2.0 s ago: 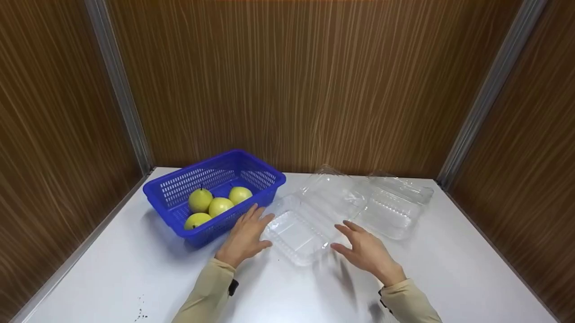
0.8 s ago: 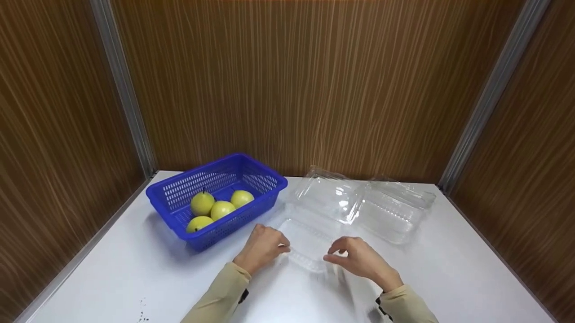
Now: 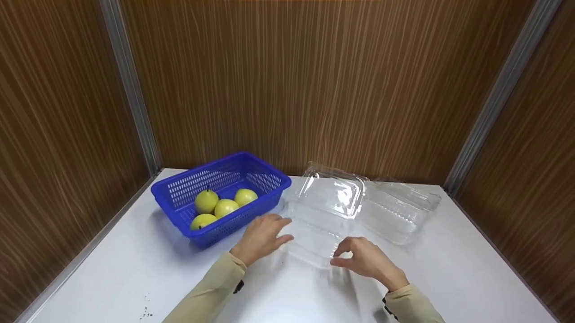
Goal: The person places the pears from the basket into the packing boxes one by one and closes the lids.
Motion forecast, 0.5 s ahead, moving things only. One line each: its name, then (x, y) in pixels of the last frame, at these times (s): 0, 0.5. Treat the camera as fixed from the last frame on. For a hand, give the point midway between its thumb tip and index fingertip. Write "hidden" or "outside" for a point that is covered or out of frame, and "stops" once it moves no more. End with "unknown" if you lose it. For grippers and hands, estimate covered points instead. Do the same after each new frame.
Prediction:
left hand: (296, 227) (260, 198)

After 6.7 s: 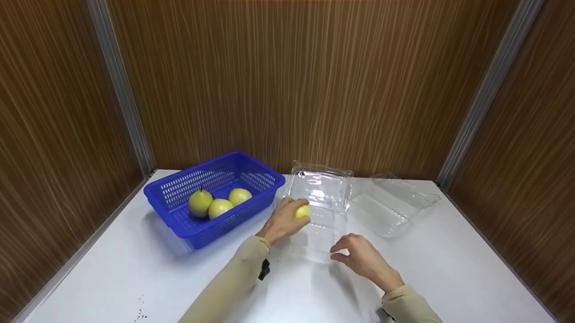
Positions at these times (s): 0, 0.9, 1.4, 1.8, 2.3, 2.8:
yellow-green pear: (299, 213) (318, 229) (324, 233) stops
left hand: (313, 208) (332, 226) (335, 227) (338, 228) (330, 221) (321, 217)

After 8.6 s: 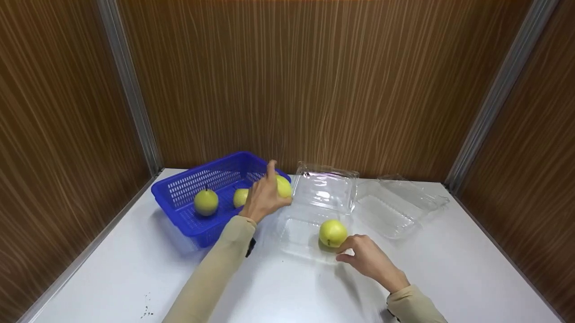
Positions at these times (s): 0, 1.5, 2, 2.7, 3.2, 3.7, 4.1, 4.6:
yellow-green pear: (279, 188) (299, 221) (299, 223) (300, 229) (299, 225) (304, 224) (304, 223) (309, 223)
left hand: (289, 180) (309, 220) (310, 223) (312, 228) (312, 226) (315, 224) (316, 220) (313, 218)

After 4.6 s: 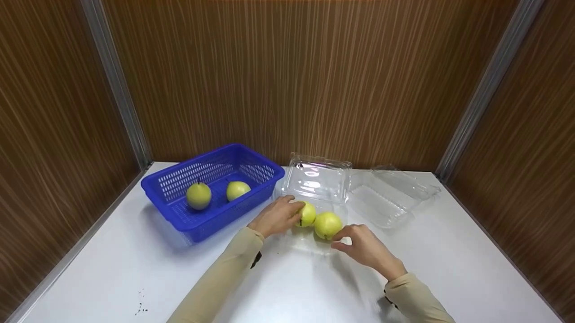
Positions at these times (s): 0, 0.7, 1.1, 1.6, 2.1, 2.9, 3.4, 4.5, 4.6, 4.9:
clear plastic clamshell box: (314, 205) (314, 205) (314, 205) (315, 206) (315, 206) (316, 205) (315, 213) (312, 222) stops
left hand: (308, 209) (286, 203) (279, 210) (280, 212) (281, 211) (282, 207) (281, 206) (279, 215) stops
right hand: (336, 242) (347, 214) (351, 203) (353, 198) (351, 197) (355, 192) (357, 200) (353, 211) (353, 213) (352, 220)

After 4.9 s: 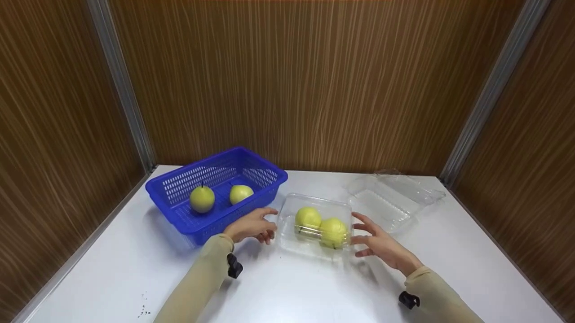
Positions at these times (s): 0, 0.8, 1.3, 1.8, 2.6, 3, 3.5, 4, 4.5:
clear plastic clamshell box: (314, 226) (314, 226) (313, 226) (313, 226) (313, 225) (313, 224) (319, 217) (319, 215) (321, 211)
left hand: (282, 219) (282, 220) (281, 221) (281, 221) (281, 222) (282, 217) (289, 206) (307, 213) (314, 210)
right hand: (355, 224) (353, 237) (352, 236) (353, 236) (353, 236) (353, 236) (348, 232) (361, 218) (381, 209)

